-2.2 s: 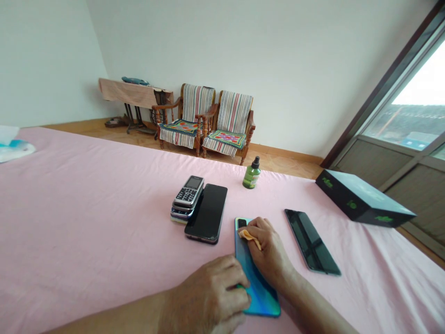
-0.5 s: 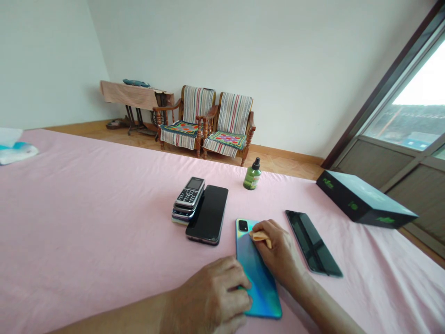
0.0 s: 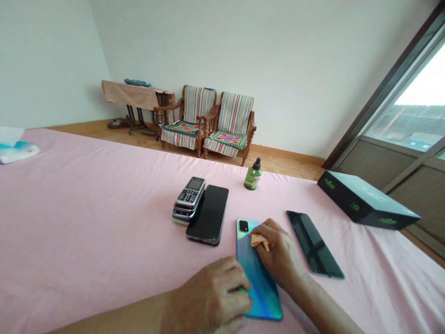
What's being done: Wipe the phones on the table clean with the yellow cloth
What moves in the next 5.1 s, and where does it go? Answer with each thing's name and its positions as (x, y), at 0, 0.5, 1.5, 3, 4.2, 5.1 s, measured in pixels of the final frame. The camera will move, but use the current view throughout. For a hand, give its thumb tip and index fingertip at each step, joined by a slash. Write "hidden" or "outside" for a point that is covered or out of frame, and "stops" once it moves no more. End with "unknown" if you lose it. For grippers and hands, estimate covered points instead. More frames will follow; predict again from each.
yellow cloth: (260, 241) (255, 234) (257, 231) (256, 233) (262, 226) (258, 229)
left hand: (251, 319)/(252, 321) (251, 325)/(250, 320) (253, 330)/(249, 318) (254, 328)/(250, 317) (253, 326)/(250, 315) (251, 320)/(252, 317)
right hand: (260, 241)/(251, 242) (259, 233)/(249, 237) (262, 227)/(249, 229) (263, 229)/(248, 231) (256, 227)/(251, 224) (255, 230)/(248, 232)

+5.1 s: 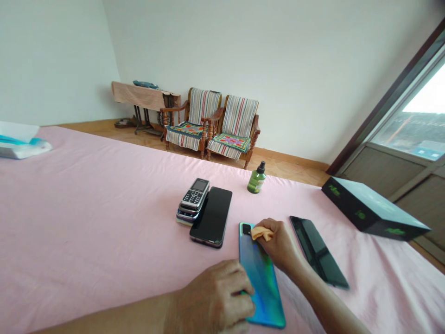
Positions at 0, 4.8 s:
yellow cloth: (261, 233) (243, 229)
right hand: (258, 233)/(251, 235) (249, 233)/(238, 234)

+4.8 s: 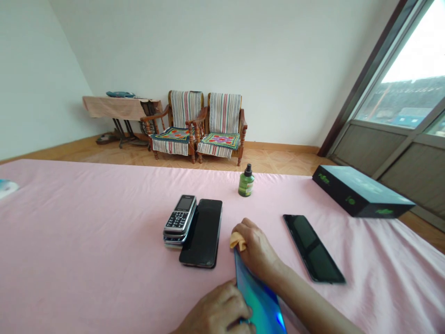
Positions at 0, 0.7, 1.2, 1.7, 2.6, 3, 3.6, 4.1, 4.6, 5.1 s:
iridescent blue smartphone: hidden (257, 294) (258, 297) (258, 290) (260, 286) (259, 285) (261, 284) (259, 283) (260, 286) (257, 281)
yellow cloth: (238, 241) (239, 245) (240, 246) (253, 272) (255, 241) (256, 232) (272, 272) outside (258, 254) outside
right hand: (244, 244)/(234, 247) (244, 247)/(236, 251) (244, 246)/(236, 249) (255, 272)/(247, 279) (259, 241)/(250, 245) (262, 233)/(252, 232) (272, 269)/(268, 282) outside (260, 255)/(250, 258) outside

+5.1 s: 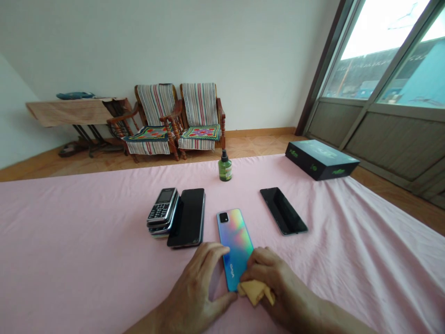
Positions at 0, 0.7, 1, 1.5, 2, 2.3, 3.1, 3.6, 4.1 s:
iridescent blue smartphone: (236, 247) (235, 242) (235, 244) (238, 248) (237, 248) (237, 247) (219, 231) (226, 238) (225, 227)
yellow cloth: (255, 291) (234, 278) (243, 294) (273, 251) (257, 239) (260, 239) (249, 246) (252, 205) (225, 261)
left hand: (225, 291)/(232, 254) (229, 293)/(225, 232) (237, 302)/(236, 250) (235, 293)/(235, 250) (232, 294)/(233, 249) (231, 294)/(235, 249) (210, 265)/(217, 251) (210, 266)/(221, 252) (209, 259)/(216, 248)
right hand: (249, 282)/(239, 288) (230, 273)/(226, 279) (235, 287)/(229, 294) (269, 250)/(263, 261) (250, 240)/(247, 249) (246, 234)/(249, 244) (236, 239)/(235, 244) (245, 202)/(241, 204) (222, 256)/(209, 256)

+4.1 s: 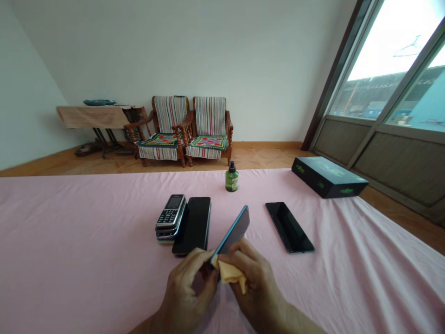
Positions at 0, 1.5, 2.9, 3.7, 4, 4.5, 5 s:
iridescent blue smartphone: (232, 238) (236, 242) (233, 242) (246, 257) (245, 257) (239, 248) (236, 245)
yellow cloth: (232, 274) (262, 217) (252, 237) (261, 241) (264, 252) (260, 243) (225, 297)
left hand: (215, 270)/(222, 259) (217, 273)/(227, 261) (218, 270)/(224, 250) (241, 307)/(248, 283) (244, 298)/(248, 282) (223, 269)/(231, 259) (221, 263)/(227, 254)
right hand: (228, 267)/(216, 267) (262, 203)/(257, 205) (252, 226)/(247, 232) (258, 231)/(257, 240) (258, 238)/(265, 248) (251, 226)/(251, 239) (237, 283)/(220, 276)

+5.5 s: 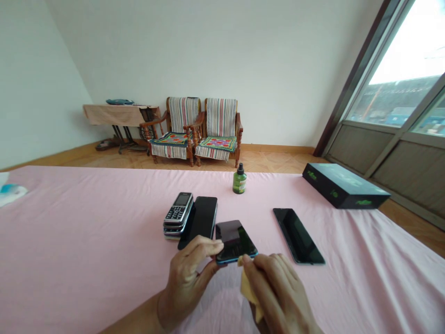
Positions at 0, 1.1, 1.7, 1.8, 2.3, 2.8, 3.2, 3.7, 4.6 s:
iridescent blue smartphone: (234, 241) (236, 244) (239, 244) (239, 244) (239, 249) (264, 262) (307, 231) (302, 236) (295, 231)
yellow cloth: (248, 286) (233, 298) (270, 269) (265, 283) (263, 247) (334, 231) (335, 232) (350, 234) (320, 247)
left hand: (222, 259)/(226, 250) (223, 262)/(228, 254) (220, 262)/(225, 251) (220, 263)/(226, 252) (216, 260)/(222, 250) (243, 274)/(251, 265) (296, 241)/(302, 238) (299, 261)/(302, 252) (307, 272)/(299, 246)
right hand: (259, 279)/(243, 267) (248, 282)/(234, 276) (269, 262)/(257, 246) (265, 271)/(251, 254) (267, 237)/(258, 234) (335, 213)/(331, 215) (335, 217)/(331, 219) (345, 216)/(338, 217) (309, 227)/(307, 233)

